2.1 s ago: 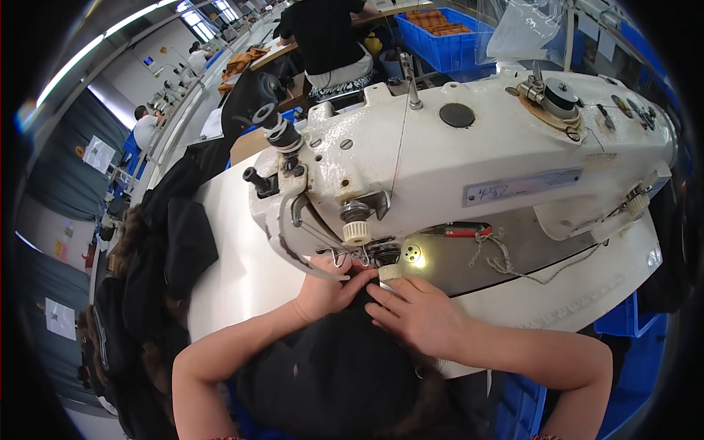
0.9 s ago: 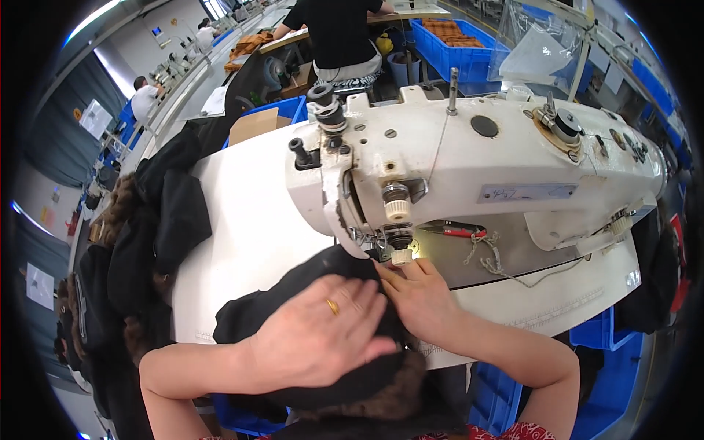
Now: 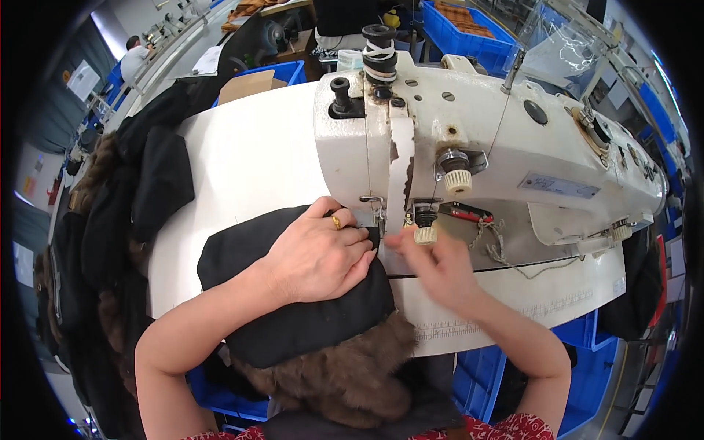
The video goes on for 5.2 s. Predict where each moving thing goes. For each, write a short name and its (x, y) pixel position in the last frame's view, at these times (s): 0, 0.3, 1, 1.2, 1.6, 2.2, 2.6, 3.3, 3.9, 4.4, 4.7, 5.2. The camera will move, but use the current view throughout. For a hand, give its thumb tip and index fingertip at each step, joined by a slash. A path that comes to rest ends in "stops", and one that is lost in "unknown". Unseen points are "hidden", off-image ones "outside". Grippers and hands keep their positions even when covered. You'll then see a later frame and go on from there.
black fur-lined hat: (308, 313) (308, 313) (316, 316) (310, 318) (303, 320) (295, 315) (280, 325) (306, 328) (307, 323) (313, 317) stops
left hand: (371, 256)/(359, 249) (373, 254)/(362, 249) (345, 236)/(343, 219) (308, 214)/(313, 210) (318, 227)/(313, 221) (297, 233)/(290, 226) (293, 232)/(283, 227) (300, 217)/(299, 203) (311, 204)/(314, 187) (315, 190)/(323, 173) (312, 189)/(323, 174) (367, 314)/(379, 272)
right hand: (413, 242)/(403, 242) (425, 206)/(420, 236) (396, 284)/(378, 262) (401, 290)/(379, 259) (386, 299)/(376, 273) (378, 272)/(378, 269) (342, 278)/(350, 279) (373, 289)/(381, 294) (380, 292)/(374, 269) (385, 286)/(377, 261) (385, 281)/(379, 259) (390, 272)/(384, 251)

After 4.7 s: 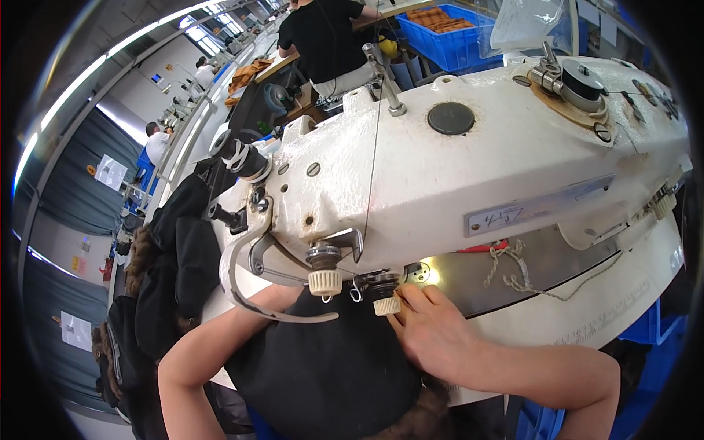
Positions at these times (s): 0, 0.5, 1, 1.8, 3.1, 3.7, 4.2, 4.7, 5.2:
black fur-lined hat: (328, 372) (332, 369) (334, 357) (330, 345) (330, 361) (332, 356) (334, 350) (332, 352) (335, 356)
left hand: (314, 256)/(321, 239) (371, 369)/(374, 329) (363, 307)/(365, 292) (357, 288)/(363, 286) (365, 314)/(375, 298) (362, 313)/(376, 292) (370, 301)/(377, 287) (369, 305)/(377, 292) (370, 308)/(374, 292)
right hand: (404, 329)/(396, 308) (410, 318)/(400, 299) (418, 325)/(408, 308) (419, 323)/(405, 301) (417, 328)/(404, 306) (420, 328)/(407, 306) (423, 321)/(407, 294) (420, 322)/(409, 301) (423, 318)/(408, 296)

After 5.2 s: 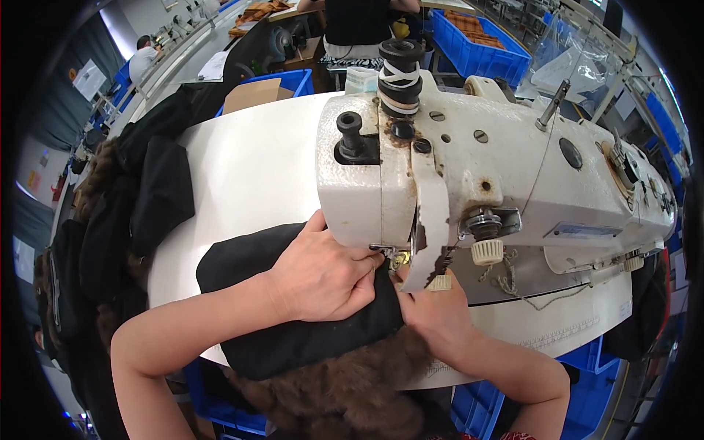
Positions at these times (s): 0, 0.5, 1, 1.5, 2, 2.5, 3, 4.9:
black fur-lined hat: (313, 330) (313, 337) (304, 345) (312, 362) (300, 363) (302, 367) (305, 366) (311, 369)
left hand: (365, 283)/(367, 267) (371, 282)/(368, 270) (344, 411)/(343, 395) (317, 298)/(330, 298) (329, 303)/(348, 295) (331, 307)/(343, 305) (333, 310)/(346, 306) (348, 293)/(343, 286)
right hand: (408, 302)/(398, 277) (410, 294)/(408, 285) (383, 364)/(374, 344) (378, 379)/(378, 341) (387, 361)/(372, 326) (382, 309)/(367, 321) (373, 301)/(364, 318) (382, 302)/(366, 313)

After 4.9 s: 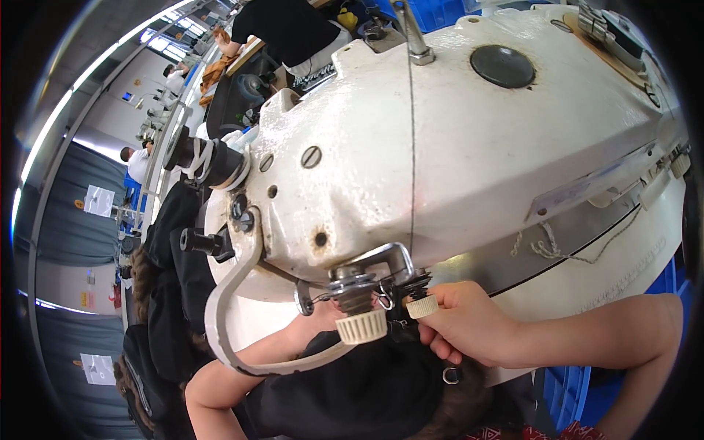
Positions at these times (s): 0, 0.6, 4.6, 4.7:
black fur-lined hat: (363, 390) (358, 383) (385, 355) (384, 353)
left hand: (383, 309)/(378, 303) (382, 298)/(376, 310) (367, 277)/(358, 272) (363, 278)/(355, 272)
right hand: (414, 310)/(405, 323) (402, 310)/(401, 329) (445, 281)/(448, 297) (446, 281)/(450, 298)

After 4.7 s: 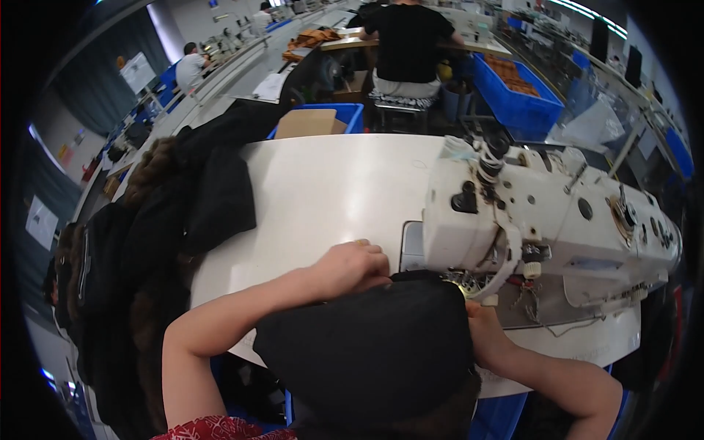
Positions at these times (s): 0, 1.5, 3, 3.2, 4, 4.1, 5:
black fur-lined hat: (372, 352) (365, 367) (379, 364) (375, 366) (386, 351) (393, 352) (398, 365)
left hand: (387, 282)/(378, 275) (414, 343)/(420, 315) (404, 312)/(435, 296) (407, 309)/(441, 293) (447, 416)/(479, 374) (465, 431)/(489, 378) (405, 303)/(383, 303)
right hand: (446, 312)/(443, 326) (429, 312)/(428, 330) (434, 318)/(450, 339) (437, 318)/(450, 338) (438, 312)/(457, 332) (440, 311)/(459, 332) (442, 321)/(465, 341)

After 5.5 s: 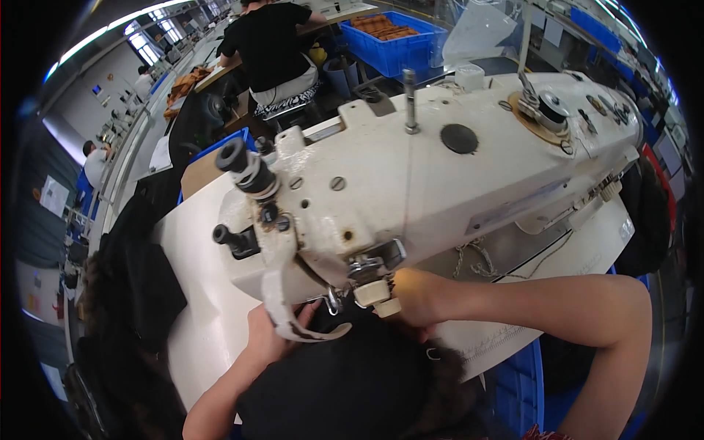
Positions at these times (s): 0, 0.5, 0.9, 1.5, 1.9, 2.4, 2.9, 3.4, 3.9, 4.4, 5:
black fur-lined hat: (347, 379) (320, 381) (337, 377) (334, 363) (331, 349) (341, 338) (365, 336) (343, 332) (345, 335) (354, 338) (374, 433)
left hand: (317, 310)/(307, 310) (249, 307)/(252, 295) outside/(388, 402) (347, 393)/(377, 356) (346, 382)/(375, 346) (360, 382)/(379, 347) unknown
right hand: (374, 315)/(407, 330) (352, 311)/(383, 329) (371, 305)/(385, 323) (373, 301)/(394, 310) (382, 286)/(379, 286) (456, 272)/(441, 266) (507, 286)/(484, 281) (489, 269)/(462, 263) (426, 292)/(397, 282) (429, 294)/(405, 274) (410, 399)/(402, 379)

